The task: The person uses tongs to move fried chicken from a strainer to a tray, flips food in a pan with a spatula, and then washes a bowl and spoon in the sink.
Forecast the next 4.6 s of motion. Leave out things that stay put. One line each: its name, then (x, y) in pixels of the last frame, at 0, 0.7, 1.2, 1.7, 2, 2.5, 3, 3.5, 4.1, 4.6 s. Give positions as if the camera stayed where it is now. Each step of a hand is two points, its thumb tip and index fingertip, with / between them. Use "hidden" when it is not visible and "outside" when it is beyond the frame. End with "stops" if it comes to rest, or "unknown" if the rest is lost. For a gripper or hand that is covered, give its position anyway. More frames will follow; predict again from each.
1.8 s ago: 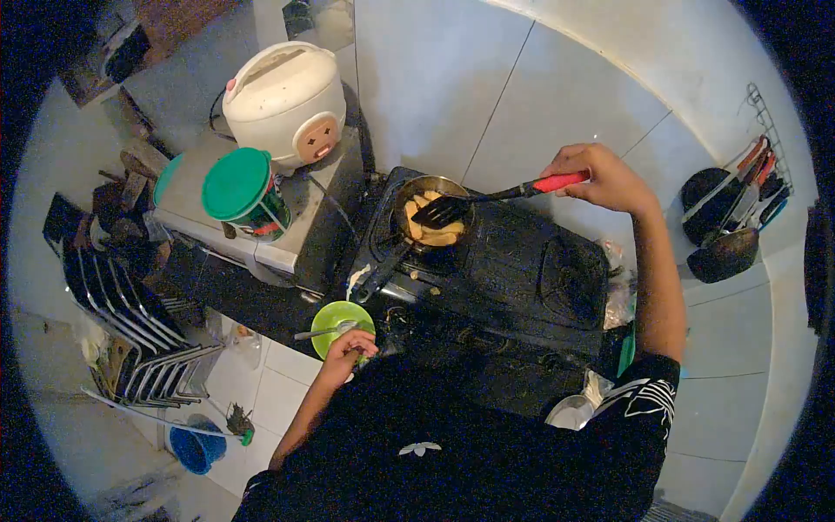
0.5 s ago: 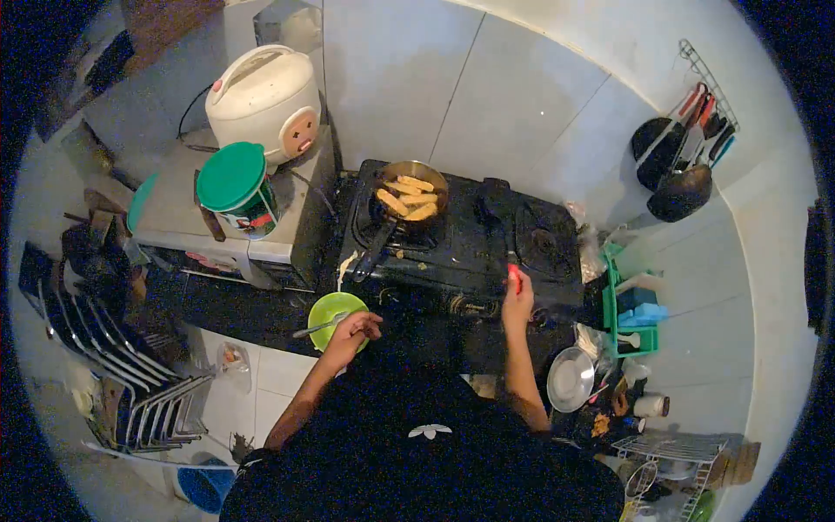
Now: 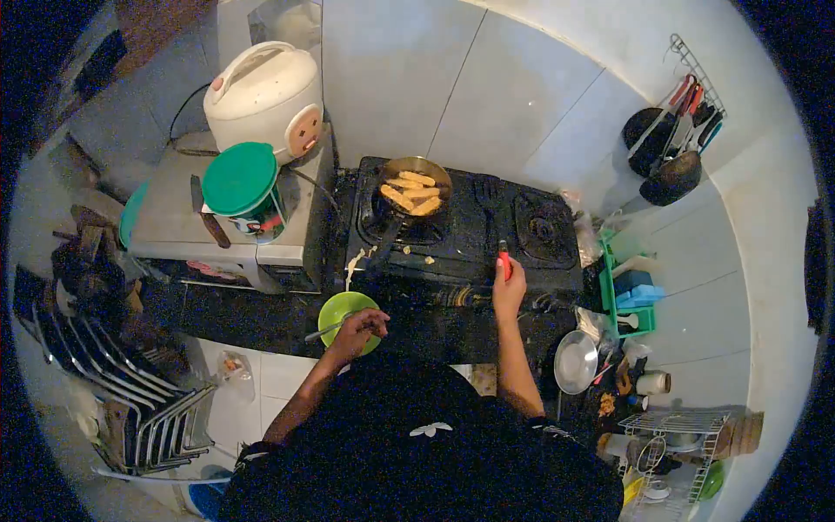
left hand: (371, 333)/(386, 318) (400, 351)/(415, 340) (457, 380)/(472, 367) (476, 393)/(492, 379) (481, 390)/(495, 377) (472, 385)/(487, 370) (459, 377)/(475, 363) (446, 365)/(464, 350) (439, 356)/(455, 343) (451, 367)/(464, 356)
right hand: (501, 261)/(508, 258) (533, 294)/(535, 286) (690, 502)/(701, 501) (700, 505)/(711, 505) (701, 506)/(712, 507) (700, 506)/(713, 508) (699, 510)/(713, 515) (685, 521)/outside (504, 386)/(510, 379) (493, 389)/(492, 387)

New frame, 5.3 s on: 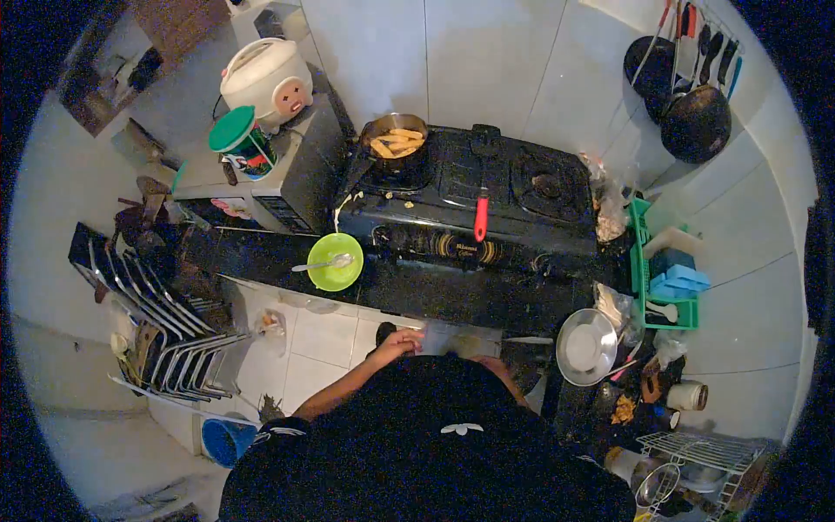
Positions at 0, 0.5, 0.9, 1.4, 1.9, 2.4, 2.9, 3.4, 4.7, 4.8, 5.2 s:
metal spoon: (322, 265) (322, 265) (322, 265) (322, 265) (322, 265) (328, 272) (333, 278) (338, 283) (325, 278) (325, 278) (332, 280)
left hand: (415, 345)/(425, 334) (422, 350)/(433, 346) (407, 344)/(418, 338) (379, 306)/(377, 311) (346, 315)/(353, 311) (343, 272)/(344, 257) (310, 285)/(311, 279) (316, 303)/(316, 305) (309, 281)/(321, 260) stops
right hand: (475, 366)/(470, 364) (474, 360)/(467, 360) (455, 343)/(453, 342) (434, 317)/(442, 315) (441, 351)/(445, 355) (391, 285)/(391, 282) (364, 267)/(372, 255) (362, 269)/(372, 273) (378, 275)/(377, 272) (376, 274)/(374, 274) (379, 276)/(379, 280)

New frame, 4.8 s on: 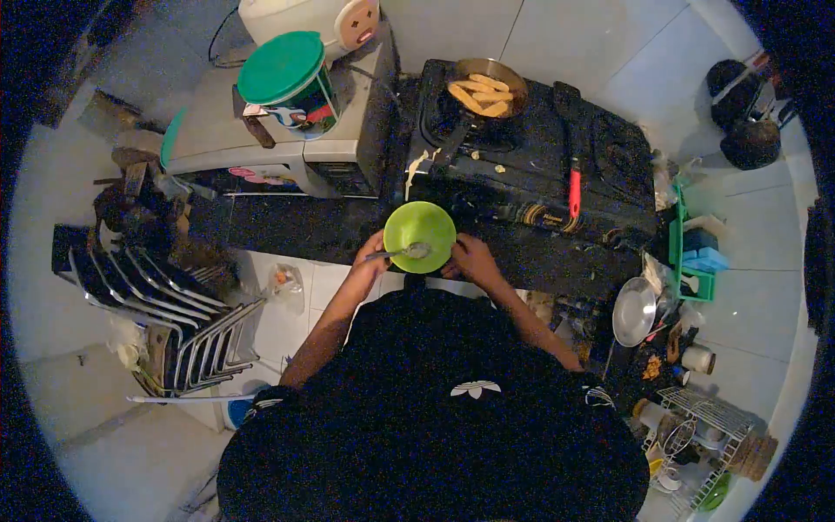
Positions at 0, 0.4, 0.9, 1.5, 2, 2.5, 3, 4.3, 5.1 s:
lime green plastic bowl: (420, 238) (425, 239) (425, 239) (428, 239) (466, 233) (572, 239) (645, 427) (600, 521) outside
metal spoon: (399, 253) (406, 254) (406, 253) (408, 252) (435, 250) (540, 238) (632, 413) (602, 515) (601, 519)
left hand: (387, 258)/(392, 229) (383, 256)/(385, 229) (355, 232)/(384, 228) (371, 226)/(406, 225) (387, 236)/(433, 212) (536, 221)/(538, 204) (641, 397)/(639, 384) (608, 507)/(597, 502) (606, 512)/(599, 504)
right hand: (453, 243)/(448, 241) (458, 245)/(454, 248) (462, 237)/(455, 233) (460, 235)/(460, 226) (509, 243)/(506, 223) (603, 261)/(599, 242) (643, 436)/(646, 417) outside (623, 518)/(623, 517)

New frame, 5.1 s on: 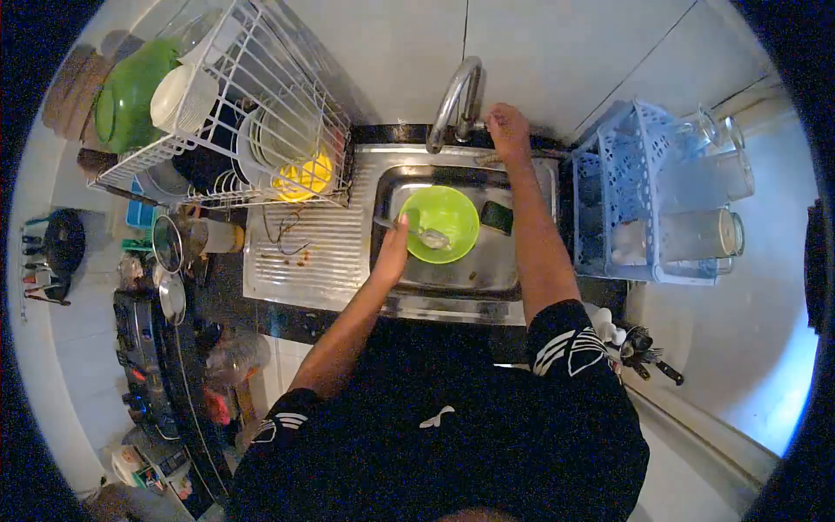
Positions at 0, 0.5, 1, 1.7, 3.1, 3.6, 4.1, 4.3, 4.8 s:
lime green plastic bowl: (438, 224) (453, 215) (454, 211) (445, 237) (448, 222) (441, 232) (426, 243) (427, 242) (426, 233)
metal spoon: (416, 231) (428, 218) (430, 212) hidden (451, 248) (445, 219) (441, 233) (439, 236) (450, 235)
left hand: (406, 217)/(413, 220) (418, 201)/(426, 206) (425, 193)/(434, 195) (432, 209)/(434, 195) (421, 204)/(427, 198) (417, 211)/(421, 207) (408, 229)/(415, 225) (408, 230)/(411, 225) (408, 224)/(404, 215)
right hand: (490, 114)/(491, 115) (491, 136)/(493, 134) (492, 146)/(494, 139) (421, 195)/(418, 188) (456, 273)/(452, 260) (466, 235)/(460, 224) (454, 233)/(454, 229) (453, 235)/(453, 231) (484, 216)/(486, 200)

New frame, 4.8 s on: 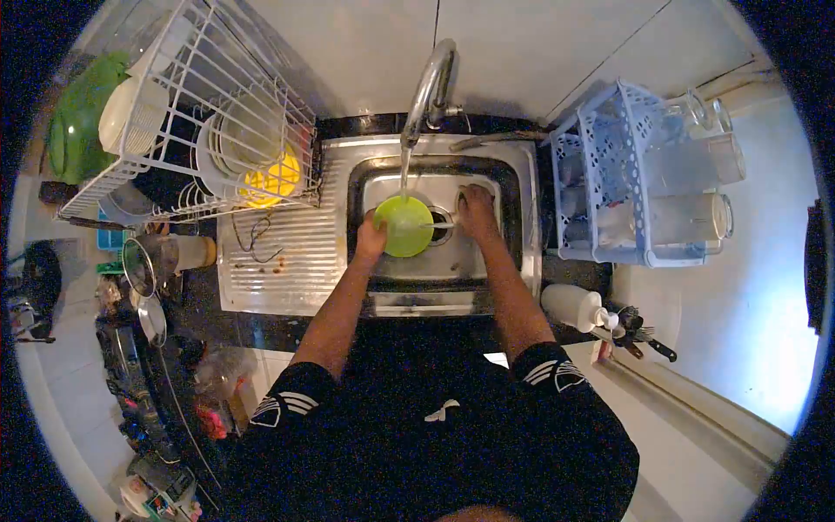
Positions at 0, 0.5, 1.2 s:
left hand: (384, 218)/(379, 208) (406, 205)/(406, 200) (412, 193)/(417, 209)
right hand: (462, 204)/(463, 187) (466, 141)/(472, 134) (464, 111)/(467, 111)

